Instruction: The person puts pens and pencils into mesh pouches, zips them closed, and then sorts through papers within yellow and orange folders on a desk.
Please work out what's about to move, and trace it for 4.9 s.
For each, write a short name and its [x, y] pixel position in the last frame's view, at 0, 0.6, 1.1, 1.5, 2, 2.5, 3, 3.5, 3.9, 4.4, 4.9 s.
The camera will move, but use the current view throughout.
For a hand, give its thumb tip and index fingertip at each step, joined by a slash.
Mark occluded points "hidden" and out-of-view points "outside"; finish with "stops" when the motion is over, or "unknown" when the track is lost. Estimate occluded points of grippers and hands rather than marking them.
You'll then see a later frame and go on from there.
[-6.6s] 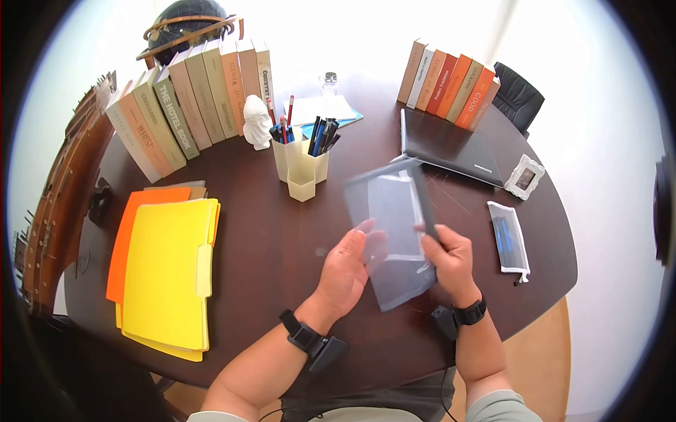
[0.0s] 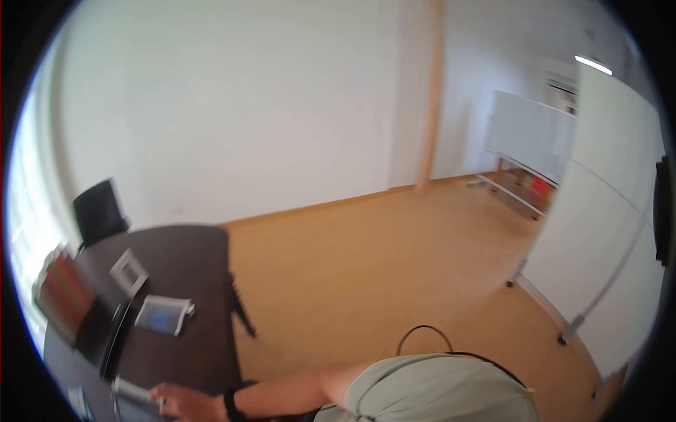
gray mesh zipper pouch: [132, 406] outside outside outside outside outside outside outside outside outside outside
left hand: outside/[143, 419] outside/[143, 415] outside unknown
right hand: outside/[164, 414] outside outside unknown

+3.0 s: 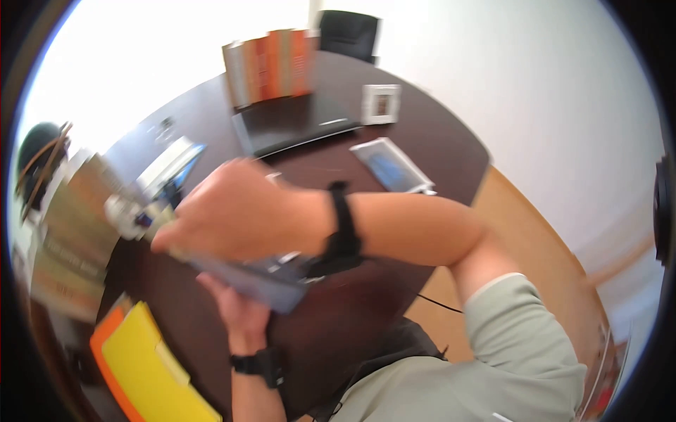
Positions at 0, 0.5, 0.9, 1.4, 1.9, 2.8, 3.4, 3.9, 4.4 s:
gray mesh zipper pouch: [248, 274] [253, 265] [258, 267] [256, 261] [252, 265] [258, 258] [248, 261] [250, 261] [263, 259]
bunch of black and blue pens: [171, 194] [171, 194] [174, 196] [180, 186] [181, 169] [317, 196] [322, 200] [317, 203] [331, 199]
left hand: [205, 272]/[227, 245] [206, 272]/[221, 243] [207, 273]/[230, 244] [205, 273]/[231, 236] [199, 275]/[228, 236] [209, 268]/[233, 242] [218, 264]/[248, 246] [219, 265]/[251, 249] [218, 265]/[245, 242]
right hand: [185, 235]/[188, 232] [197, 196]/[208, 174] [166, 213]/[179, 202] [172, 192]/[177, 191] [175, 149]/[169, 155] [310, 158]/[316, 165] [306, 195]/[305, 201] [304, 201]/[304, 203] [311, 181]/[309, 192]

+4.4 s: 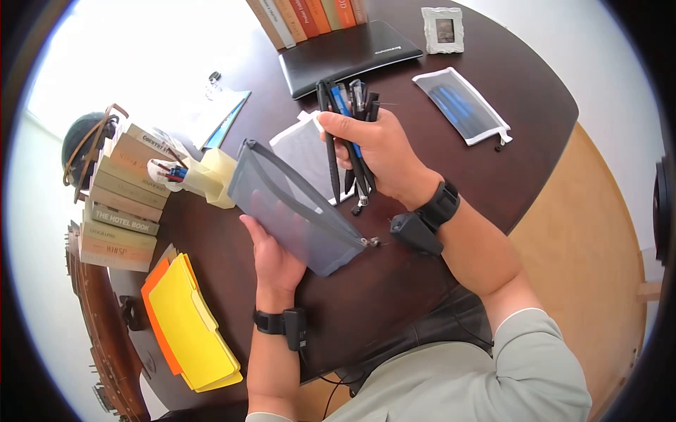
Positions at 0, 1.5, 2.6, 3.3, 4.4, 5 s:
bunch of black and blue pens: [350, 140] [320, 173] [322, 171] [327, 174] [321, 163] [326, 156]
right hand: [322, 118]/[326, 132] [300, 177]/[321, 174] [295, 166]/[314, 176] [300, 158]/[321, 169] [300, 153]/[319, 161] [306, 138]/[315, 134]

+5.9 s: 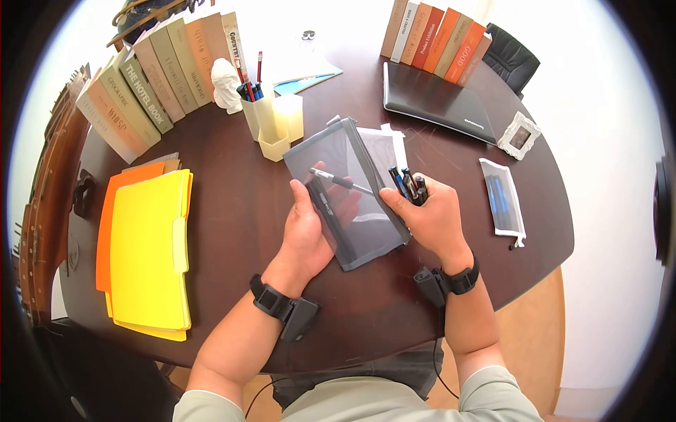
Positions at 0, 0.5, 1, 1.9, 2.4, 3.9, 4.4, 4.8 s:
gray mesh zipper pouch: [348, 194] [348, 193] [355, 199] [358, 203] [357, 202] [364, 210] stops
bunch of black and blue pens: [412, 200] [417, 207] [421, 197] [439, 189] [416, 201] [416, 202] [425, 202] [435, 201]
left hand: [290, 179]/[323, 165] [291, 178]/[326, 165] [302, 178]/[338, 170] [307, 178]/[343, 171] [304, 178]/[341, 171] [311, 181]/[351, 177] stops
right hand: [384, 193]/[404, 203] [388, 198]/[395, 209] [411, 166]/[404, 172] [434, 157]/[428, 157] [390, 180]/[393, 190] [401, 173]/[391, 183] [424, 162]/[413, 166] [447, 157]/[433, 159]

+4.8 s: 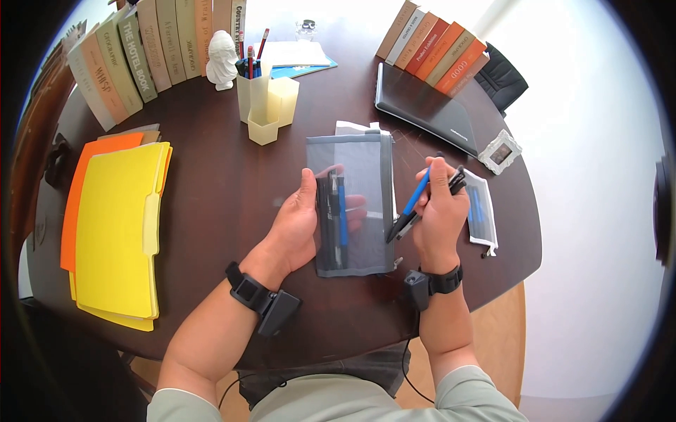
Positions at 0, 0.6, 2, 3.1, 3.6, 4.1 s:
bunch of black and blue pens: [425, 203] [429, 200] [434, 194] [402, 212] [442, 207] [435, 201]
right hand: [442, 162]/[427, 162] [439, 162]/[427, 161] [473, 160]/[440, 157] [388, 176]/[368, 186] [485, 167]/[443, 167] [477, 166]/[439, 154]

